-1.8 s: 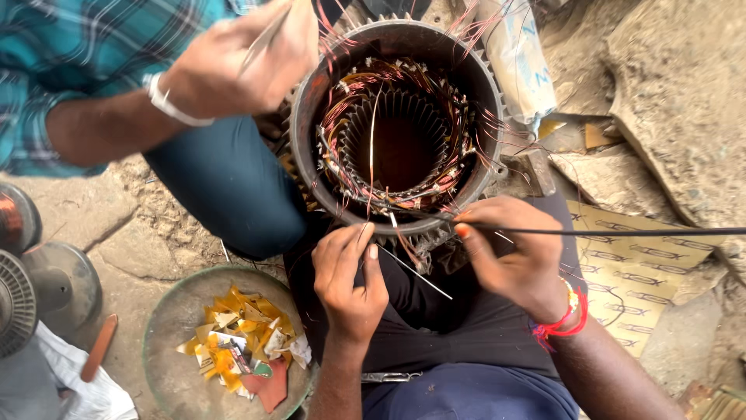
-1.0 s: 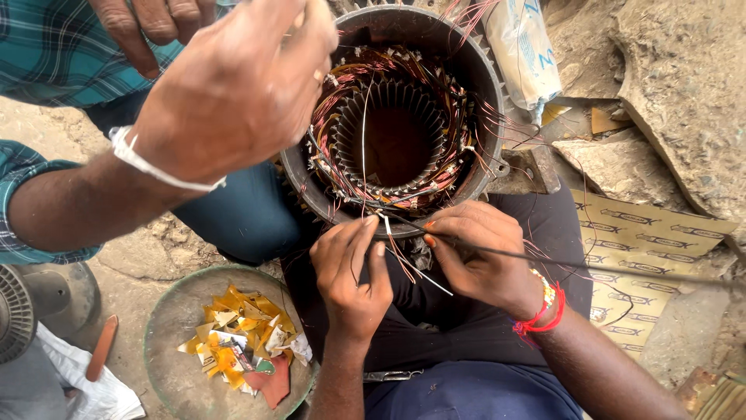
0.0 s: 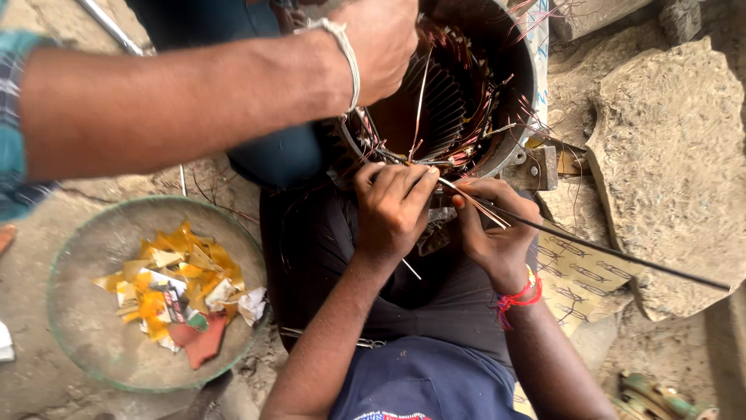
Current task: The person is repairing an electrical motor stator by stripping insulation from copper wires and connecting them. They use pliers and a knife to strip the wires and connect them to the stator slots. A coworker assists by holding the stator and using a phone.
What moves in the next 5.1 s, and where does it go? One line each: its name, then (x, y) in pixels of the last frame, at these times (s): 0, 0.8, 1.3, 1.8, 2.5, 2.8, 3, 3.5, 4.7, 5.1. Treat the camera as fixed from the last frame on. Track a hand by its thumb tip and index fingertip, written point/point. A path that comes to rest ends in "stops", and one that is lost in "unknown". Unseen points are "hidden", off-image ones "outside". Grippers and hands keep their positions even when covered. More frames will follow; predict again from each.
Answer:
steel scissors: (356, 342) (356, 342) (356, 342) (363, 341) (336, 334) (381, 320) (397, 320) (469, 317) (379, 375) (393, 352)
black insulation sleeve: (589, 243) (590, 199) (618, 306) (367, 295) (342, 266) (337, 238) (331, 233) (351, 264) (342, 350) (341, 356)
left hand: (423, 189)/(433, 169) (435, 195)/(431, 171) (477, 309)/(481, 298) (327, 338)/(325, 342) (311, 312)/(311, 307) (304, 288)/(305, 289) (304, 281)/(305, 283) (317, 316)/(319, 320) (342, 363)/(346, 366) (335, 363)/(342, 358)
right hand: (459, 194)/(463, 186) (464, 191)/(468, 183) (476, 285)/(472, 283) (378, 357)/(381, 344) (368, 368)/(369, 358) (408, 344)/(414, 331) (416, 332)/(424, 318) (424, 354)/(422, 327) outside/(419, 400) (397, 382)/(394, 373)

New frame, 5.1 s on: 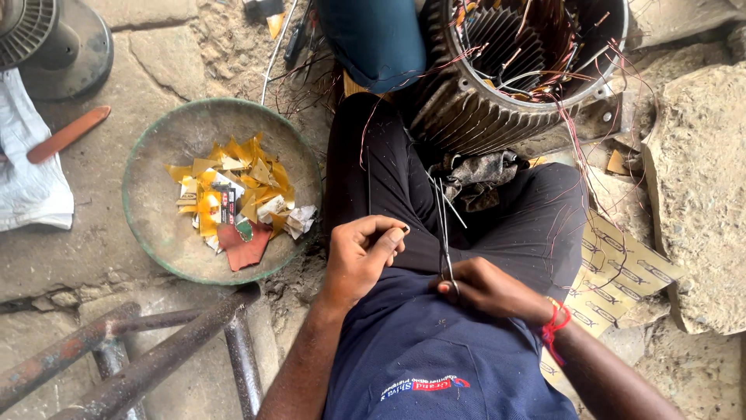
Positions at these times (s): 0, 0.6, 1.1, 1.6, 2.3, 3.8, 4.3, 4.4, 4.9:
steel scissors: (446, 251) (421, 270) (405, 261) stops
black insulation sleeve: (407, 229) (411, 253) (539, 254) (659, 160) (637, 170) (570, 119) (583, 131) (584, 130) (578, 123)
left hand: (401, 233)/(406, 233) (419, 246)/(420, 249) (548, 242)/(552, 238) (542, 127)/(557, 105) (548, 135)/(564, 110) (501, 111)/(506, 96) stops
right hand: (441, 291)/(436, 289) (437, 287)/(439, 285) (496, 240)/(504, 231) (636, 164)/(651, 157) (602, 156)/(618, 148) (541, 111)/(548, 101) (546, 113)/(552, 113) (546, 111)/(552, 113) (540, 105)/(545, 104)

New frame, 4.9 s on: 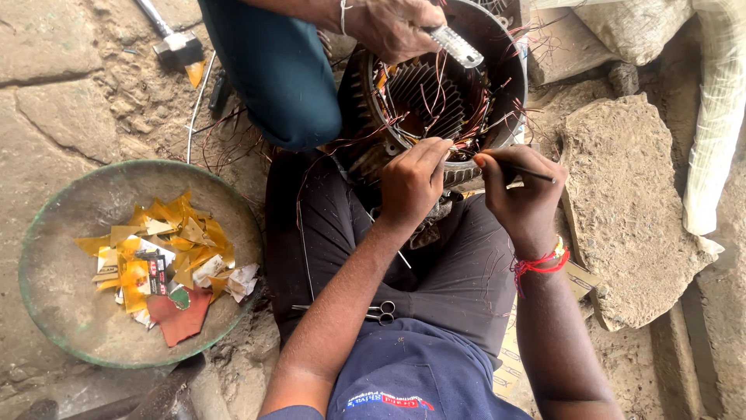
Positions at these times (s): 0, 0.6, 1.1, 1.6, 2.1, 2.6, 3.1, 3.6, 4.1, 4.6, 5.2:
black insulation sleeve: (516, 169) (490, 161) (464, 142) (501, 140) (482, 142) (488, 149) hidden hidden hidden hidden hidden
black insulation sleeve: (307, 254) (307, 254) (307, 254) (307, 254) (307, 254) (310, 246) (312, 237) (463, 295) (603, 190) (561, 140) (554, 129)
left hand: (444, 152)/(448, 139) (443, 152)/(443, 137) (430, 152)/(437, 129) (486, 144)/(491, 127) (461, 150)/(456, 151) (455, 168)/(460, 148) (324, 259)/(310, 253) (468, 304)/(471, 296) (523, 190)/(532, 158) (505, 150)/(518, 119) (521, 137)/(526, 125)
right hand: (480, 153)/(484, 152) (465, 154)/(473, 150) (449, 146)/(454, 133) (499, 147)/(507, 139) (517, 153)/(528, 141) (515, 163)/(524, 145) (498, 255)/(499, 248) (459, 303)/(465, 287) (607, 194)/(614, 192) (549, 144)/(560, 134) (537, 138)/(544, 125)

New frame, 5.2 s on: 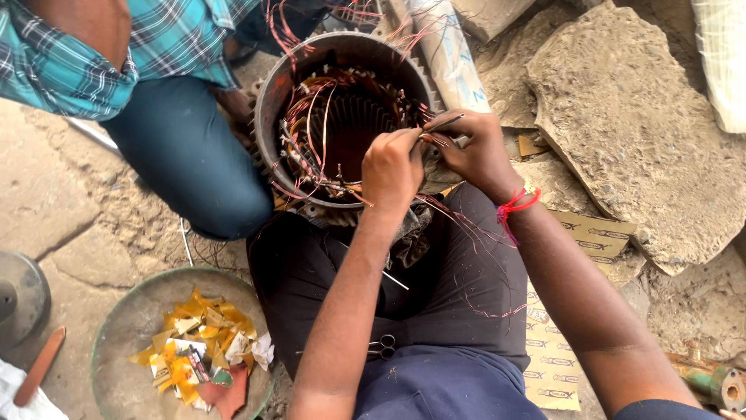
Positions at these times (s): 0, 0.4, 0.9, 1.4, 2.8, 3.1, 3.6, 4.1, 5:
steel scissors: (373, 346) (373, 346) (373, 346) (373, 346) (350, 325) (359, 317) (368, 351) (338, 356) (338, 358)
black insulation sleeve: (441, 124) (424, 133) (465, 130) (405, 296) (280, 308) (284, 311) (289, 313) (300, 318) (295, 352)
left hand: (418, 142)/(418, 129) (418, 139)/(420, 130) (415, 154)/(402, 129) (404, 306)/(403, 294) (287, 350)/(291, 349) (288, 353)/(292, 349) (290, 359)/(294, 354) (297, 359)/(298, 357) (228, 355)/(246, 344)
right hand: (429, 139)/(428, 126) (429, 142)/(425, 132) (453, 154)/(457, 152) (420, 306)/(416, 296) (384, 327)/(382, 321) (393, 335)/(399, 331) (399, 399)/(414, 365) (372, 398)/(395, 367) (380, 392)/(400, 357)

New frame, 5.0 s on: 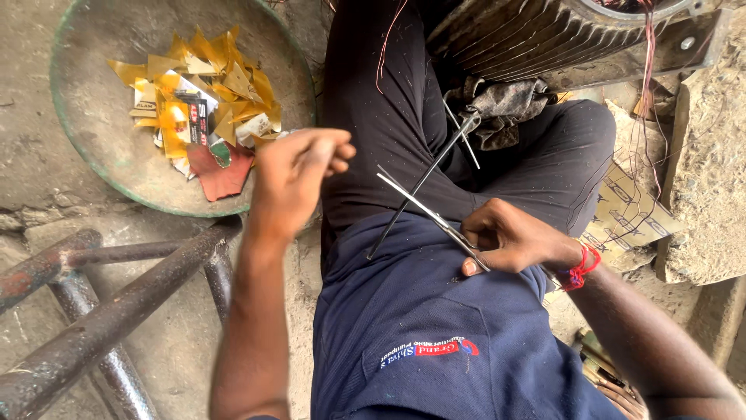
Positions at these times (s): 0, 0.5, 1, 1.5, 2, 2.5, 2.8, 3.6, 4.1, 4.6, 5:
steel scissors: (436, 218) (436, 229) (442, 219) (441, 167) (406, 221) (400, 233) stops
black insulation sleeve: (420, 187) (440, 170) (415, 172) (307, 64) (459, 137) (573, 188) (648, 191) outside outside outside outside
left hand: (339, 143)/(355, 145) (432, 189)/(419, 199) (429, 164)/(426, 169) (333, 86)/(335, 102) (463, 167)/(440, 166) (551, 199)/(545, 188) (621, 199)/(614, 188) (715, 35)/(745, 9) (707, 33)/(734, 15) (705, 33)/(730, 15) (684, 30)/(732, 4)
right hand: (463, 273)/(495, 251) (471, 278)/(502, 258) (464, 261)/(492, 258) (472, 215)/(468, 212) (440, 237)/(437, 231) (547, 206)/(560, 179) (629, 192)/(644, 189) outside outside outside outside

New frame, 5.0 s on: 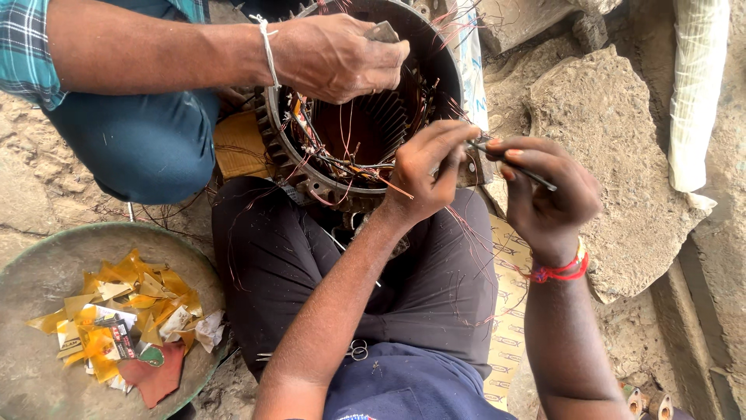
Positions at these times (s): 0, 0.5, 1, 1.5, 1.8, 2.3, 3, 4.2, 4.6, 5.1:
black insulation sleeve: (513, 165) (476, 118) (466, 115) (440, 121) (452, 123) (449, 121) (451, 123) hidden hidden hidden
left hand: (456, 146)/(472, 126) (431, 130)/(442, 117) (430, 126)/(442, 114) (419, 122)/(432, 102) (446, 130)/(449, 114) (445, 128)/(443, 119) (436, 135)/(438, 130) (453, 195)/(453, 162) (391, 215)/(378, 176) (393, 209)/(377, 173)
right hand: (502, 157)/(510, 155) (468, 120)/(467, 111) (453, 114)/(460, 107) (438, 138)/(444, 121) (454, 135)/(461, 116) (460, 122)/(465, 112) (462, 126)/(468, 119) (469, 137)/(472, 118) (416, 197)/(421, 167) (410, 193)/(410, 167)

